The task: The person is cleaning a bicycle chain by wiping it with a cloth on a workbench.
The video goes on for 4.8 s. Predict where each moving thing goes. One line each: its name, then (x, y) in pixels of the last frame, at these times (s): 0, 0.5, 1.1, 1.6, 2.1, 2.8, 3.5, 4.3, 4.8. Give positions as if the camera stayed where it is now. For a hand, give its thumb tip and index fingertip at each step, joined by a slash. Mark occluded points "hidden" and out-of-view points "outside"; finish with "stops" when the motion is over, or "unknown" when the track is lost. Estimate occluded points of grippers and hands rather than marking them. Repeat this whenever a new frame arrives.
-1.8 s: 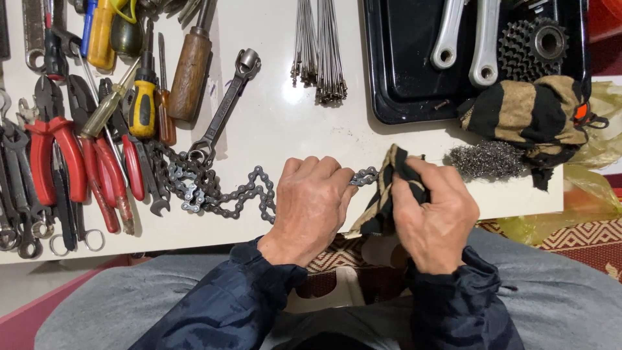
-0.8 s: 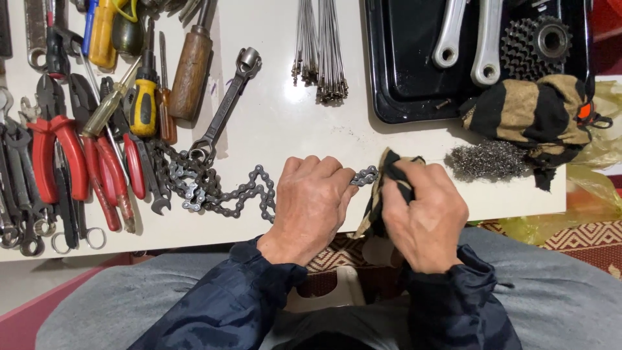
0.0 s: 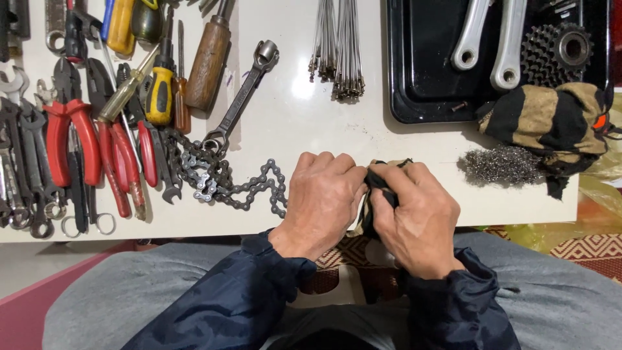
metal bicycle chain: (247, 185) (255, 184) (259, 187) (258, 189) (260, 187) (260, 187) (259, 188) (287, 186) (290, 186)
black and tan striped wiping cloth: (378, 192) (386, 193) (362, 198) (359, 199) (367, 195) (367, 197) (364, 196) (358, 194) (365, 194)
left hand: (362, 187)/(362, 180) (353, 190)/(350, 176) (337, 198)/(334, 189) (336, 196)/(332, 193) (338, 197)/(334, 192) (339, 196)/(335, 190) (339, 196)/(335, 190) (325, 195)/(326, 186) (325, 193)/(332, 188)
right hand: (375, 188)/(372, 174) (390, 173)/(389, 159) (357, 192)/(356, 179) (357, 197)/(358, 183) (366, 187)/(367, 174) (366, 191)/(366, 178) (362, 188)/(363, 177) (357, 192)/(358, 178) (367, 182)/(368, 171)

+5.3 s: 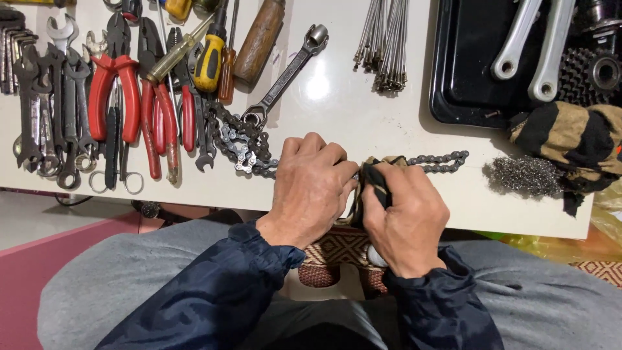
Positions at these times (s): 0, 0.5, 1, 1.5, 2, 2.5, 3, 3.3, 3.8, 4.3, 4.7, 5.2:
metal bicycle chain: (321, 168) (320, 171) (339, 168) (339, 168) (340, 169) (340, 168) (340, 168) (341, 168) (346, 169) (345, 169) (345, 169) (356, 174)
black and tan striped wiping cloth: (372, 187) (386, 186) (391, 182) (389, 183) (380, 182) (381, 180) (376, 183) (382, 181) (384, 182) (360, 188) (356, 188) (385, 185)
left hand: (354, 181)/(352, 176) (355, 181)/(352, 178) (352, 178)/(349, 168) (352, 175)/(349, 170) (353, 176)/(351, 171) (353, 176)/(349, 172) (352, 176)/(349, 171) (350, 177)/(348, 171) (342, 175)/(342, 168) (341, 176)/(342, 169) (341, 176)/(342, 173) (348, 179)/(347, 175)
right hand: (370, 182)/(371, 171) (388, 176)/(391, 166) (397, 175)/(399, 161) (389, 171)/(389, 162) (381, 174)/(381, 162) (384, 175)/(390, 160) (381, 176)/(382, 161) (387, 174)/(388, 160) (389, 173)/(390, 160) (362, 182)/(362, 169) (356, 186)/(357, 172) (389, 175)/(389, 160)

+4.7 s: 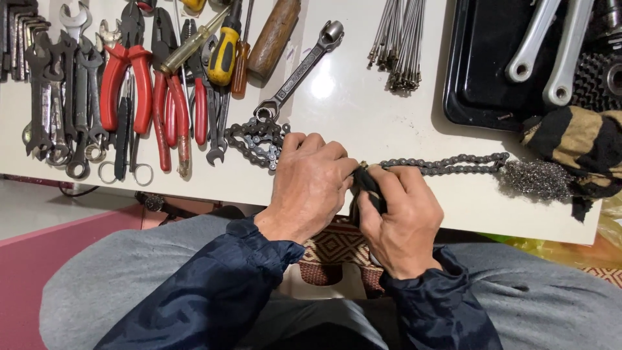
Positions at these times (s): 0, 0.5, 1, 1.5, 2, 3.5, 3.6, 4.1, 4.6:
metal bicycle chain: (355, 170) (365, 175) (371, 170) (369, 171) (367, 172) (378, 167) (378, 167) (372, 167) (363, 167)
black and tan striped wiping cloth: (365, 190) (395, 188) (398, 187) (386, 187) (381, 187) (378, 181) (368, 184) (371, 181) (373, 182)
left hand: (350, 177)/(351, 173) (356, 180)/(356, 176) (350, 179)/(348, 168) (347, 179)/(349, 172) (350, 177)/(351, 174) (342, 172)/(341, 168) (343, 173)/(341, 168) (330, 178)/(320, 163) (315, 188)/(305, 175)
right hand: (365, 188)/(366, 174) (399, 178)/(400, 162) (406, 174)/(409, 162) (389, 180)/(390, 167) (383, 180)/(386, 167) (384, 169)/(386, 157) (370, 177)/(371, 165) (376, 172)/(377, 160) (379, 171)/(378, 160)

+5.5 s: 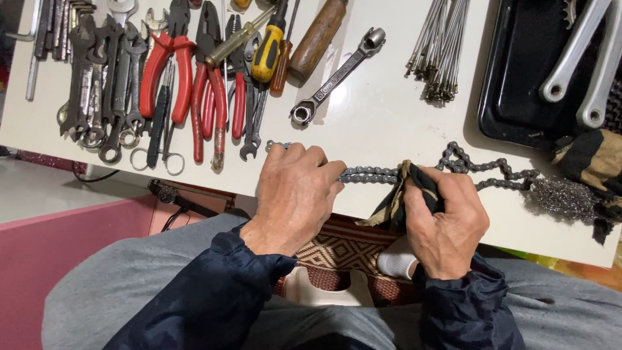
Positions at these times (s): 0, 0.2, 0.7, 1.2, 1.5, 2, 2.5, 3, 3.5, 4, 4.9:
metal bicycle chain: (391, 176) (394, 176) (399, 175) (398, 175) (401, 171) (401, 169) (398, 173) (399, 171) (396, 174) stops
black and tan striped wiping cloth: (406, 193) (411, 193) (413, 193) (391, 194) (382, 192) (369, 193) (385, 188) (386, 187) (417, 190) (387, 183) (426, 187)
left hand: (337, 184)/(339, 173) (335, 184)/(340, 175) (348, 188)/(349, 168) (353, 182)/(352, 174) (351, 183)/(352, 175) (351, 184)/(350, 178) (351, 184)/(343, 184) (350, 183)/(343, 184) (348, 184)/(349, 181) stops
right hand: (414, 183)/(418, 170) (421, 184)/(425, 172) (420, 180)/(425, 169) (394, 186)/(400, 170) (381, 188)/(384, 176) (376, 185)/(376, 175) (394, 178)/(397, 168) (398, 173)/(401, 163) (434, 176)/(441, 166) (387, 182)/(385, 167) (438, 168)/(444, 157)

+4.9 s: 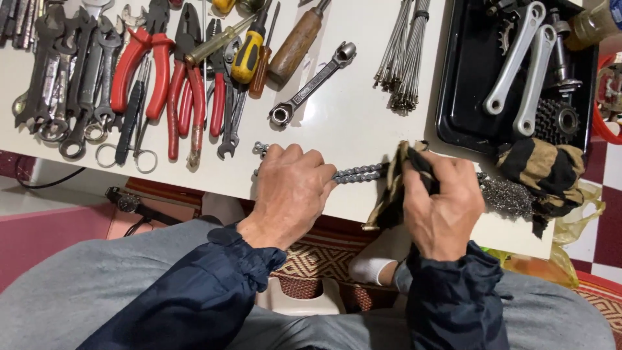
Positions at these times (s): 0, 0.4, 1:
metal bicycle chain: (371, 172) (379, 173) (390, 163)
black and tan striped wiping cloth: (400, 183) (376, 183) (347, 181)
right hand: (410, 165)/(416, 156) (378, 179)/(380, 172) (346, 188)/(349, 174)

